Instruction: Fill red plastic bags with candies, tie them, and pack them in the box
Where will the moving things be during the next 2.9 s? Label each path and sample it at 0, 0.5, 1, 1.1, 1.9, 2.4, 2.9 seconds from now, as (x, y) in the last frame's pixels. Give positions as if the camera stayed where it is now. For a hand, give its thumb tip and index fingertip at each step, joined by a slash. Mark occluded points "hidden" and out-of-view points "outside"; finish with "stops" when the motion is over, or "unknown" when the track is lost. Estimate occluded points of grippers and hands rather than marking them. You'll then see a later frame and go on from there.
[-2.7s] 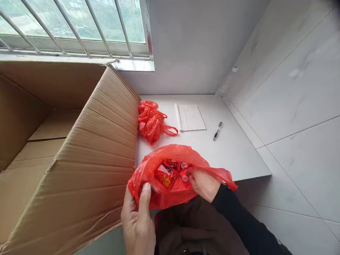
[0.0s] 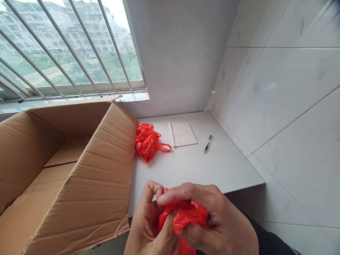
red plastic bag of candies: (181, 223) (169, 200) (158, 183) (157, 184) (157, 188) (156, 188) (163, 191)
right hand: (176, 232)/(162, 210) (170, 195)/(168, 198) (165, 170)/(159, 170) (160, 177)/(152, 175) (161, 167)/(159, 165) (160, 168)/(152, 165) (158, 175)/(155, 178)

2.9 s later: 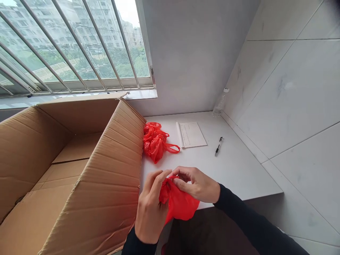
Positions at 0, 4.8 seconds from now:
red plastic bag of candies: (179, 199) (87, 130)
right hand: (173, 181)/(169, 183) (192, 176)/(186, 173)

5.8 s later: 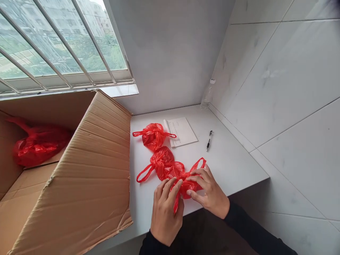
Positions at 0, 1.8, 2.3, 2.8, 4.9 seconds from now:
red plastic bag of candies: (185, 184) (176, 199) (180, 208) (177, 206) (171, 213)
left hand: (178, 197)/(184, 184) (148, 212)/(144, 209) (166, 221)/(155, 224) unknown
right hand: (191, 188)/(188, 182) (216, 183)/(217, 171) (194, 219)/(192, 227) (195, 206)/(182, 184) (174, 204)/(168, 199)

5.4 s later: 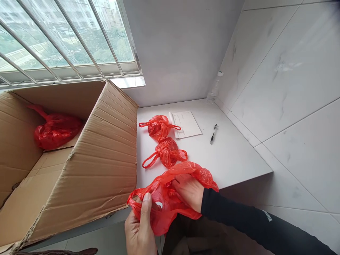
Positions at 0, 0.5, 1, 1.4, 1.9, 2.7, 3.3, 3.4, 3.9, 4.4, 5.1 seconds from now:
red plastic bag of candies: (173, 195) (173, 198) (175, 198) (176, 196) (176, 195) (179, 191) (181, 194) (182, 195) stops
left hand: (149, 196)/(153, 192) (148, 196)/(151, 190) (151, 196)/(152, 189) (155, 195)/(157, 186) (154, 195)/(156, 186) (163, 194)/(166, 199) (162, 194)/(166, 188) (162, 195)/(166, 188) (163, 192)/(165, 185) (166, 195)/(170, 198) (167, 197)/(169, 189)
right hand: (179, 192)/(177, 189) (185, 200)/(181, 195) (188, 199)/(183, 196) (195, 185)/(188, 179) (192, 188)/(186, 191) (199, 181)/(195, 180) (200, 176)/(200, 177) (201, 178)/(200, 178) (200, 174)/(201, 178) (202, 186)/(199, 184) (197, 176)/(195, 178)

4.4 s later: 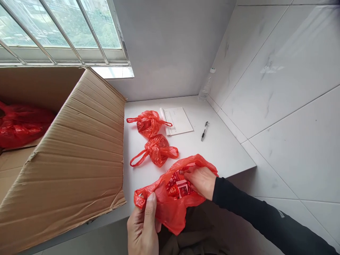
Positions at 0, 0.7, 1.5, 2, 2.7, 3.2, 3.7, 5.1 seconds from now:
red plastic bag of candies: (175, 191) (174, 194) (174, 200) (173, 200) (173, 198) (172, 193) (171, 192) (177, 194)
left hand: (155, 197)/(160, 199) (155, 199)/(158, 189) (154, 203)/(155, 194) (150, 202)/(154, 194) (152, 201)/(154, 194) (152, 195)/(154, 188) (146, 194)/(149, 187) (158, 196)/(151, 184)
right hand: (193, 183)/(190, 182) (187, 174)/(186, 176) (174, 203)/(173, 200) (173, 197)/(170, 192) (193, 185)/(190, 184) (184, 183)/(175, 178) (181, 186)/(172, 180) (200, 175)/(199, 177)

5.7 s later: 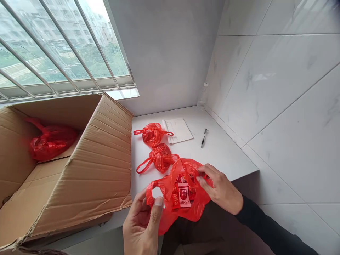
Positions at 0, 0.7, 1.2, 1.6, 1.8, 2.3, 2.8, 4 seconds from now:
red plastic bag of candies: (180, 193) (171, 188) (180, 184) (171, 189) (173, 188) (184, 187) (179, 186) (175, 174)
left hand: (162, 197)/(154, 187) (140, 191)/(144, 178) (156, 183)/(160, 181) (183, 190)/(183, 193) unknown
right hand: (200, 176)/(197, 177) (193, 177)/(190, 172) (208, 166)/(203, 169) (179, 191)/(176, 183) (184, 185)/(185, 185) (195, 172)/(190, 176) (203, 162)/(187, 169) (199, 169)/(199, 153)

